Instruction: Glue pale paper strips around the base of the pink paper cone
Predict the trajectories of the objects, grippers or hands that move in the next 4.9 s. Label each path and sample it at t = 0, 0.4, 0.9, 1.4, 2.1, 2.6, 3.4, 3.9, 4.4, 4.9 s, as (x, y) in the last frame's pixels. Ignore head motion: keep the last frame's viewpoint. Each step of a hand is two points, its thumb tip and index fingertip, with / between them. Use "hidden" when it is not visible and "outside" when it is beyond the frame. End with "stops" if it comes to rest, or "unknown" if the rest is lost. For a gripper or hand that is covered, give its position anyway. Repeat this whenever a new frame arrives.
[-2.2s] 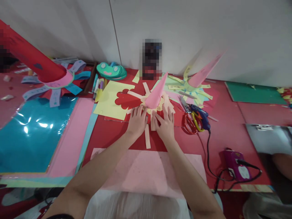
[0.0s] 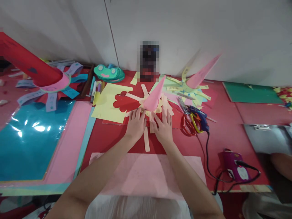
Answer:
left hand: (144, 118)/(146, 110) (144, 118)/(145, 110) (144, 118)/(145, 110) (144, 118)/(146, 111) (144, 118)/(146, 110) (144, 118)/(145, 110) (143, 118)/(145, 110) (144, 118)/(145, 110) (155, 101)/(149, 91) (160, 84)/(158, 83)
right hand: (153, 120)/(152, 112) (152, 121)/(151, 113) (152, 122)/(150, 115) (152, 123)/(150, 115) (152, 122)/(151, 115) (153, 121)/(151, 114) (152, 121)/(151, 112) (157, 120)/(156, 110) (174, 121)/(168, 117) (175, 121)/(169, 118)

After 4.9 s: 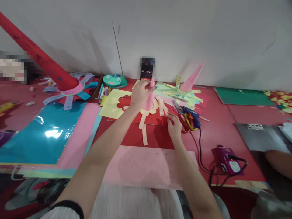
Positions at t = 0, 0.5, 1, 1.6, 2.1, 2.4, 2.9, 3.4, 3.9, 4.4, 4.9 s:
blue hot glue gun: (192, 115) (192, 115) (192, 115) (192, 115) (192, 115) (192, 115) (192, 115) (192, 114) (196, 108) (167, 113) (160, 114)
left hand: (154, 87)/(152, 86) (155, 89)/(155, 87) (154, 92)/(155, 90) (152, 98)/(153, 85) (157, 95)/(159, 90) (152, 98)/(153, 90) (132, 109)/(134, 101) (134, 113)/(134, 105) (135, 115)/(135, 109) stops
right hand: (169, 119)/(165, 116) (169, 119)/(164, 116) (169, 119)/(163, 116) (170, 119)/(166, 115) (169, 119)/(165, 116) (170, 118)/(166, 115) (200, 120)/(199, 114) (193, 118)/(194, 121) (197, 114)/(195, 115) (164, 119)/(171, 116) (160, 120)/(165, 115)

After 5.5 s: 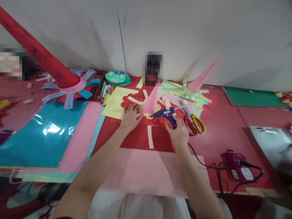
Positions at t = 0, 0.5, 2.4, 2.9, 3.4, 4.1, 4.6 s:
blue hot glue gun: (167, 115) (169, 114) (194, 114) stops
pale paper strip: (150, 137) (150, 137) (147, 130) (146, 131) (156, 132) (152, 116) (150, 111)
right hand: (168, 122)/(172, 116) (170, 122)/(175, 116) (150, 132)/(147, 132) (149, 131)/(145, 130) (152, 119)/(152, 115) (158, 114)/(155, 114) (151, 118)/(151, 123)

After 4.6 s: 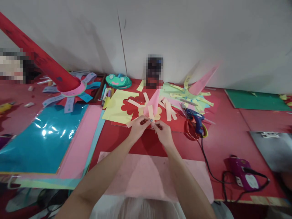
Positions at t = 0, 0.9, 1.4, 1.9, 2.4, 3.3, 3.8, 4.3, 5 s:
pale paper strip: (151, 115) (150, 125) (152, 129) stops
left hand: (152, 120)/(150, 123) (149, 118)/(148, 119) (149, 119)/(150, 120) (148, 120)/(149, 116) (142, 118)/(146, 116) (146, 120)/(148, 117) (149, 121)/(149, 117) stops
right hand: (152, 122)/(152, 127) (151, 125)/(151, 127) (154, 126)/(154, 132) (154, 127)/(154, 132) (153, 124)/(154, 129) (152, 124)/(155, 129) (151, 124)/(155, 130) (153, 124)/(157, 130) (155, 119)/(151, 119)

